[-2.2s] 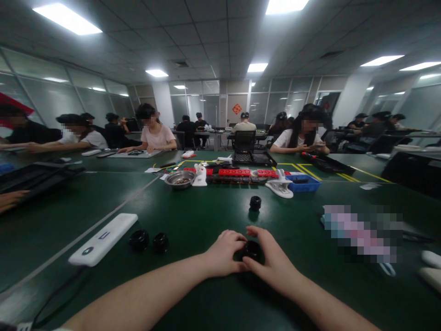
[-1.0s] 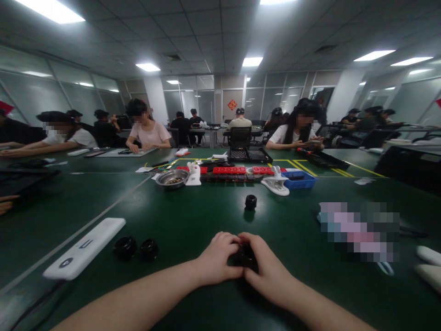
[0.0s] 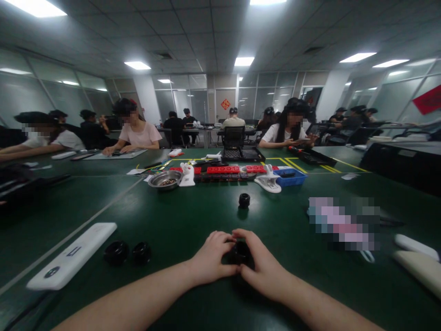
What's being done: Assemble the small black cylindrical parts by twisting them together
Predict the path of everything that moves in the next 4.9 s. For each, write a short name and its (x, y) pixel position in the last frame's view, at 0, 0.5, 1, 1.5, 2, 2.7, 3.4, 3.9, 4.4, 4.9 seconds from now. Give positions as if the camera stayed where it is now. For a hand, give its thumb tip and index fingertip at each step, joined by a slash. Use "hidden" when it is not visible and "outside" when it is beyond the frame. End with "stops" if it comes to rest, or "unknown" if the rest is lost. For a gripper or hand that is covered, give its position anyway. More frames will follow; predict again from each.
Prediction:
right hand: (244, 264)/(233, 233) (241, 265)/(230, 233) (241, 264)/(232, 232) (242, 262)/(233, 232) (240, 258)/(234, 232) (242, 261)/(233, 232) (239, 253)/(238, 230) (238, 256)/(235, 234) stops

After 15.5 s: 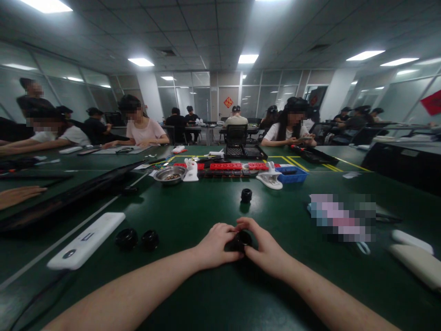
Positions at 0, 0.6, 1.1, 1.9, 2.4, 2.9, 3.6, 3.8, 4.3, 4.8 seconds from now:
black cylindrical part: (243, 241) (243, 240) (243, 240) (241, 240) (242, 240) (233, 231) (159, 218) (141, 215) (138, 218) (138, 218)
left hand: (242, 257)/(242, 241) (242, 257)/(242, 242) (241, 257)/(241, 240) (240, 255)/(237, 239) (242, 256)/(238, 239) (236, 243)/(229, 226) unknown
right hand: (248, 247)/(236, 222) (246, 248)/(236, 221) (245, 248)/(236, 221) (240, 242)/(239, 221) (241, 243)/(238, 223) (247, 232)/(246, 211) (245, 233)/(241, 219) (245, 233)/(241, 220) (250, 225)/(247, 215) (265, 214)/(263, 203)

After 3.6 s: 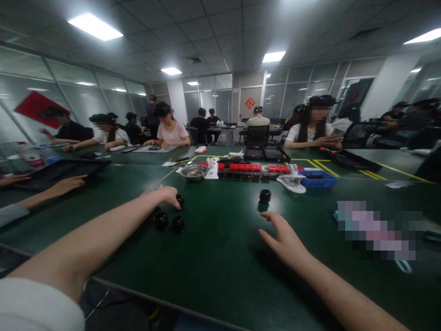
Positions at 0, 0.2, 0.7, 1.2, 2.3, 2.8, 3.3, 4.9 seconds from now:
black cylindrical part: (185, 207) (172, 203) stops
black cylindrical part: (265, 196) (265, 196) (265, 196) (266, 196) (257, 243) stops
right hand: (262, 229)/(259, 216) (262, 229)/(259, 217) (268, 222)/(264, 213) (283, 213)/(282, 203) (258, 250)/(252, 222) (256, 246)/(253, 218) (255, 246)/(253, 218) (264, 257)/(249, 229)

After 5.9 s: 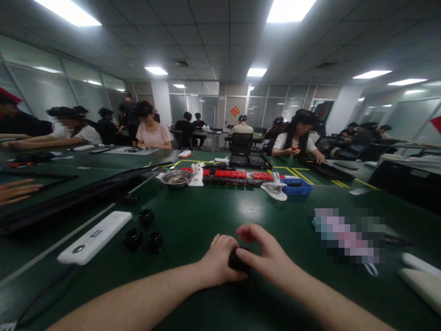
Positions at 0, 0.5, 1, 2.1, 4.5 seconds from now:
right hand: (240, 256)/(236, 241) (241, 264)/(238, 242) (247, 262)/(239, 241) (250, 264)/(246, 236) unknown

